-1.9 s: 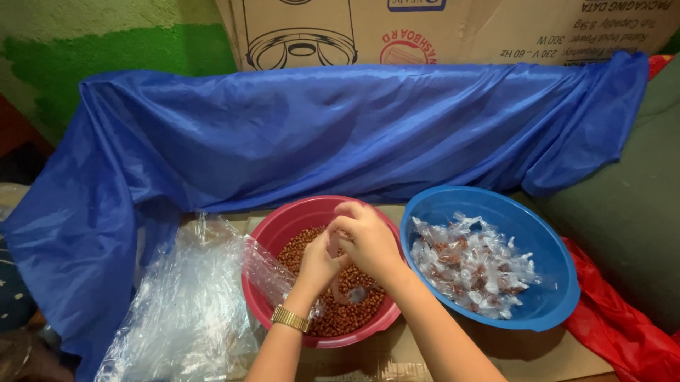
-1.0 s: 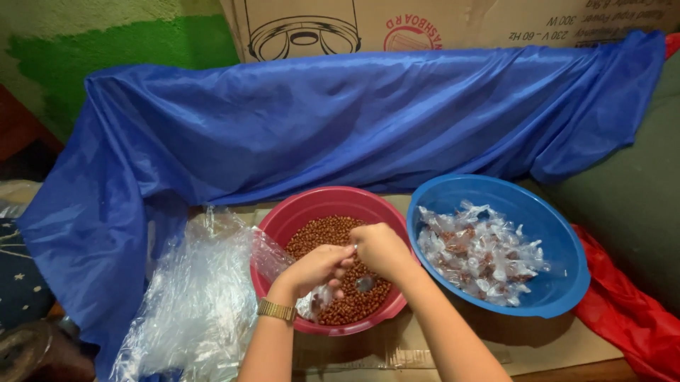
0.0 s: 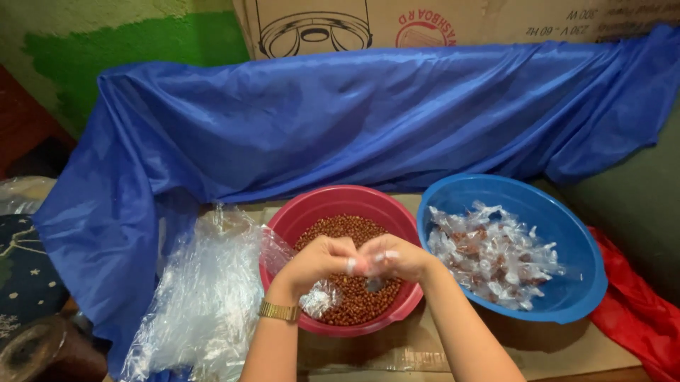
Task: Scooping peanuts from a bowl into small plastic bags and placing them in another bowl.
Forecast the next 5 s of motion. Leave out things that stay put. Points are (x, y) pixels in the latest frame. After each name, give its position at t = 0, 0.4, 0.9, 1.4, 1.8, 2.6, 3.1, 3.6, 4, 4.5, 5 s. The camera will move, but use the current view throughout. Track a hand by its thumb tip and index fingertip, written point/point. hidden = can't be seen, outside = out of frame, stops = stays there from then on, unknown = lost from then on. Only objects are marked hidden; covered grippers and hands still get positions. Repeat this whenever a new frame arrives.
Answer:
small clear plastic bag: (363, 263) (352, 247) (343, 239) (348, 222) (361, 224) (353, 222) (352, 229) (360, 231) (414, 212) hidden hidden
small clear plastic bag: hidden hidden hidden hidden hidden hidden hidden hidden hidden (279, 252) (342, 236)
left hand: (366, 269)/(363, 271) (362, 246)/(361, 238) (340, 232)/(346, 230) (345, 230)/(347, 225) (366, 232)/(363, 227) (359, 234)/(362, 228) (347, 231)/(354, 231) (366, 239)/(362, 239) (282, 245)/(262, 230) (260, 244)/(261, 241) (333, 225)/(335, 222)
right hand: (358, 266)/(354, 260) (353, 234)/(349, 231) (349, 232)/(347, 228) (345, 237)/(348, 239) (367, 232)/(368, 227) (363, 228)/(362, 229) (350, 238)/(349, 237) (367, 222)/(363, 223) (415, 201)/(414, 204) (414, 215)/(419, 207) (335, 251)/(337, 233)

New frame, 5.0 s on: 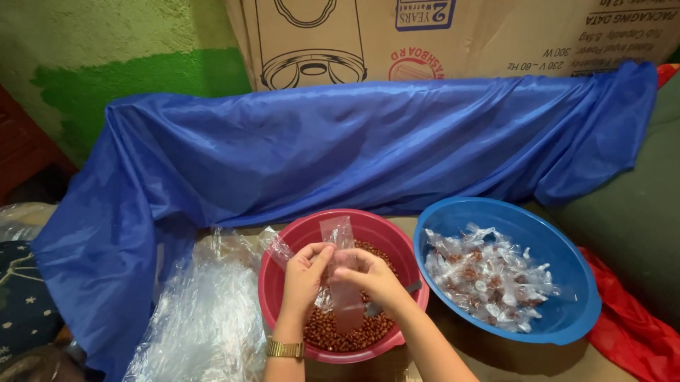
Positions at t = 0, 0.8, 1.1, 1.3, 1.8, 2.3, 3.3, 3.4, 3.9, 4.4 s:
metal spoon: (391, 300) (391, 300) (376, 306) (373, 303) (374, 272) (376, 300) (367, 240) stops
small clear plastic bag: (338, 260) (329, 280) (326, 284) (325, 279) (315, 274) (320, 280) (335, 280) stops
left hand: (329, 249)/(332, 246) (339, 260)/(335, 256) (333, 258)/(326, 260) (329, 259)/(321, 259) (311, 250)/(311, 247) (321, 256)/(318, 253) (337, 258)/(335, 251) stops
right hand: (332, 274)/(333, 257) (381, 281)/(385, 277) (402, 291)/(401, 288) (395, 289)/(395, 288) (392, 248)/(390, 251) (396, 270)/(393, 281) (434, 209)/(420, 221) (433, 210)/(420, 222) (433, 211)/(420, 223) (423, 213)/(413, 224)

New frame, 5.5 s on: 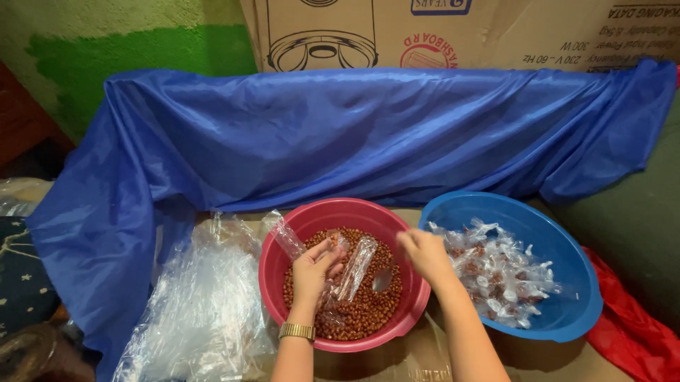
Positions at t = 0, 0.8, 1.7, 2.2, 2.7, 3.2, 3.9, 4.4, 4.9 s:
metal spoon: (391, 271) (382, 301) stops
small clear plastic bag: (334, 267) (334, 268) (349, 262) (367, 255) (361, 264) (364, 259) (356, 265) (348, 252) (360, 236)
left hand: (340, 250)/(330, 238) (340, 252)/(334, 240) (372, 269)/(355, 234) (364, 254)/(363, 277) (352, 262)/(351, 277) (368, 259)/(364, 263) (356, 255)/(359, 250) (349, 242)/(354, 241) (357, 242)/(363, 242)
right hand: (398, 235)/(399, 246) (385, 259)/(380, 245) (354, 251)/(354, 247) (415, 219)/(417, 218) (363, 269)/(339, 257) (373, 250)/(368, 258) (356, 250)/(352, 249) (341, 258)/(346, 257) (356, 246)/(362, 251)

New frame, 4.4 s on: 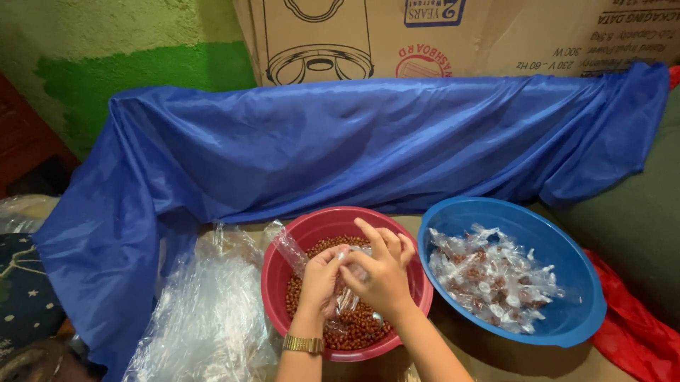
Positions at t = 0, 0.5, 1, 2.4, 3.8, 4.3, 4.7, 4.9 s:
metal spoon: (378, 316) (378, 316) (378, 316) (378, 316) (381, 309) (388, 311) (385, 282) (383, 297)
small clear plastic bag: (348, 260) (360, 243) (355, 250) (476, 237) hidden hidden hidden hidden
small clear plastic bag: (291, 253) (291, 253) (291, 253) (305, 265) (332, 283) (330, 283) (327, 274) (322, 267)
left hand: (349, 250)/(354, 249) (357, 250)/(363, 249) (357, 251)/(365, 253) (324, 279)/(309, 267) (347, 253)/(341, 249) (332, 250)/(329, 247) (326, 250)/(322, 248) (324, 247)/(320, 246)
right hand: (342, 266)/(346, 265) (356, 254)/(362, 259) (362, 254)/(365, 255) (453, 231)/(466, 229) (381, 286)/(377, 286) (392, 285)/(396, 287) (390, 265)/(395, 262) (392, 278)/(392, 278)

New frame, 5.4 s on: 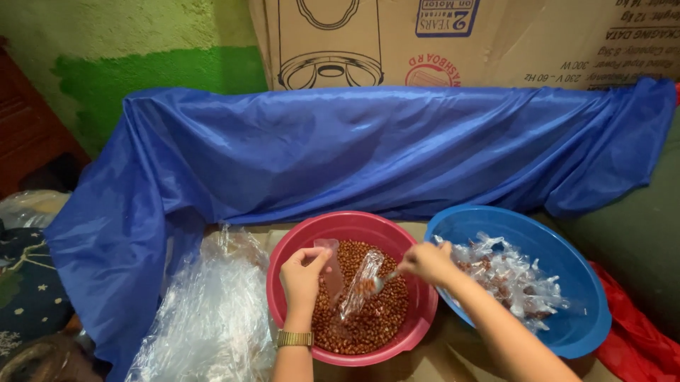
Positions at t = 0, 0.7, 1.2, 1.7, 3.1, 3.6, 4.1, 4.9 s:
metal spoon: (391, 277) (379, 235) (376, 236) (360, 230) (388, 319) stops
small clear plastic bag: (333, 273) (344, 283) (360, 283) (356, 278) (360, 281) (364, 269) (367, 250) (375, 272)
left hand: (330, 253)/(325, 250) (339, 258)/(338, 252) (356, 262)/(353, 249) (354, 266)/(349, 253) (365, 268)/(360, 254) (372, 272)/(357, 246) (368, 267)/(373, 288) (373, 280)/(374, 289)
right hand: (396, 269)/(403, 272) (390, 224)/(404, 228) (395, 223)/(398, 225) (385, 217)/(384, 220) (360, 256)/(363, 261) (363, 254)/(357, 256) (392, 221)/(391, 221) (383, 258)/(400, 267)

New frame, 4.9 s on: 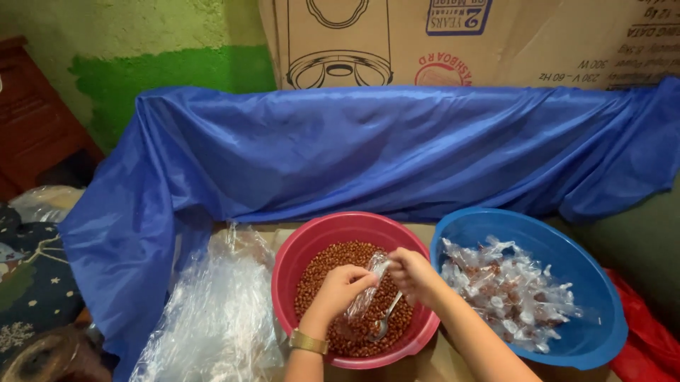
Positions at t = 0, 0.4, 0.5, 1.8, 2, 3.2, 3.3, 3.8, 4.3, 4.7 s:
small clear plastic bag: (380, 271) (376, 299) (371, 307) (358, 249) (360, 240) (361, 253) (362, 253) (429, 235) hidden hidden
small clear plastic bag: (363, 296) (363, 296) (363, 296) (363, 296) (363, 296) (363, 296) (363, 296) (363, 296) (385, 269) (409, 264)
left hand: (377, 278)/(379, 287) (377, 287)/(376, 292) (381, 299)/(383, 297) (350, 247)/(359, 248) (354, 248)/(366, 255) (366, 265)/(366, 272) (367, 266)/(366, 273) (371, 302)/(350, 293) (363, 289)/(359, 304) (377, 286)/(372, 290)
right hand: (389, 256)/(405, 266) (364, 291)/(364, 296) (373, 297)/(375, 298) (348, 257)/(353, 257) (351, 255)/(358, 260) (365, 260)/(371, 267) (370, 259)/(372, 264) (436, 231)/(436, 232) (399, 262)/(413, 280) (366, 261)/(362, 263)

